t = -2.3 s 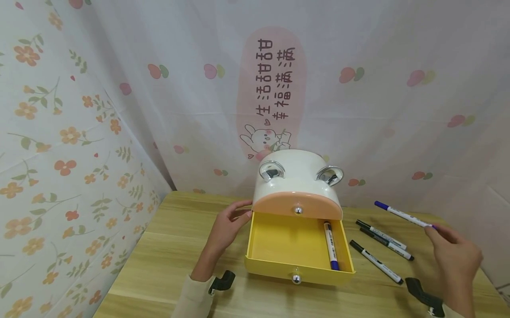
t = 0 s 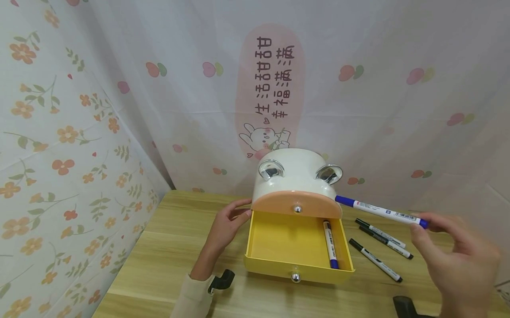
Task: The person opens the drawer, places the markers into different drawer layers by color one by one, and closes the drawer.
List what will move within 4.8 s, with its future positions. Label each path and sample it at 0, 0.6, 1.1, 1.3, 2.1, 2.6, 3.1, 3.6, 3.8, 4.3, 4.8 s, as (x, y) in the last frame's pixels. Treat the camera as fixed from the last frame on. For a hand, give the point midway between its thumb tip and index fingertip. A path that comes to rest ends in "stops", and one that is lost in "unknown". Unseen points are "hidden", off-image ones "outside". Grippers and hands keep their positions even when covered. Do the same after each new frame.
blue-capped white marker: (381, 212) (358, 217) (345, 219) (339, 220) (329, 224) (323, 226) (324, 226) (321, 228) (321, 228) (321, 228) (310, 241)
right hand: (422, 221) (395, 224) (378, 225) (371, 226) (354, 228) (344, 231) (342, 231) (339, 239) stops

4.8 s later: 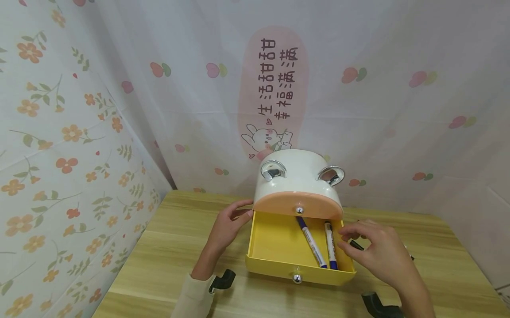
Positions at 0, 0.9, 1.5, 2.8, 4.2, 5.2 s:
yellow drawer with silver knob: (299, 247) (299, 247) (299, 247) (299, 244) (298, 237) (297, 232)
right hand: (342, 242) (351, 237) (350, 247) (349, 240) (352, 245) (348, 234)

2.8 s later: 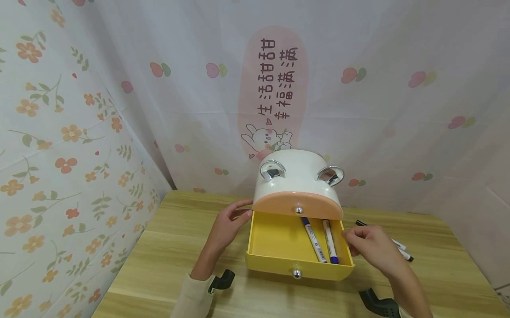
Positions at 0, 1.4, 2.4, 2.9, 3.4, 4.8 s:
yellow drawer with silver knob: (299, 244) (298, 237) (296, 232) stops
right hand: (348, 240) (351, 244) (348, 234) (346, 227) (346, 226) (299, 242)

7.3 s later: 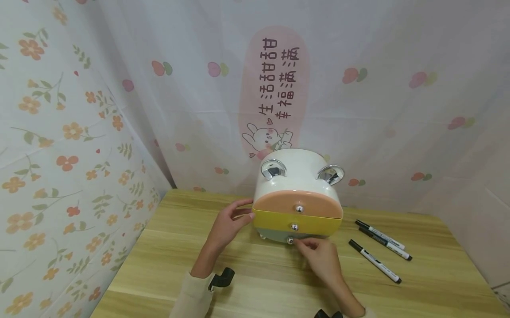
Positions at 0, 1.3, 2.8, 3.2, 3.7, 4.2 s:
pale green drawer with silver knob: (288, 237) (292, 240) (294, 254) stops
right hand: (298, 245) (292, 253) (292, 286) (292, 286) (292, 292) (301, 282)

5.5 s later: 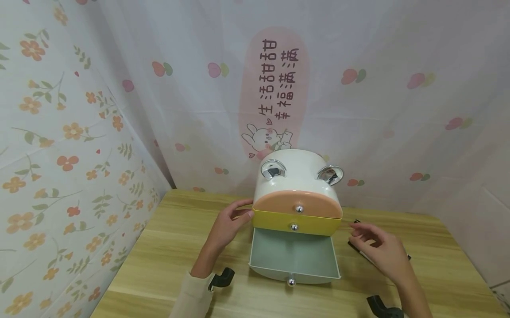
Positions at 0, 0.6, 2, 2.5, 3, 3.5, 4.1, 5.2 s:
black-capped white marker: (368, 259) (368, 259) (371, 261) (371, 260) (373, 258) (374, 254) (374, 249) (369, 251)
right hand: (355, 232) (375, 246) (377, 267) (377, 264) (378, 261) (381, 259) (381, 254) (378, 256)

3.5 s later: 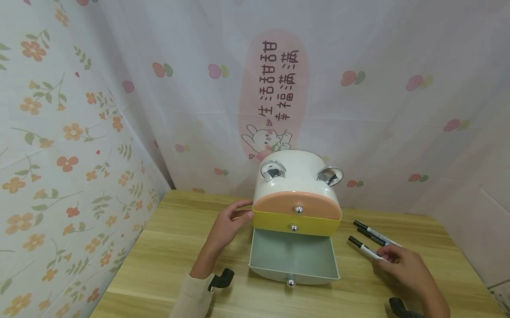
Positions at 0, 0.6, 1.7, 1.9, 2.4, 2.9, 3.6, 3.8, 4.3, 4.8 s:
black-capped white marker: (373, 254) (373, 249) (369, 251) (364, 253) (341, 252) (312, 250) (300, 253) stops
right hand: (380, 260) (381, 255) (377, 257) (372, 258) (348, 257) (321, 256) (307, 259) stops

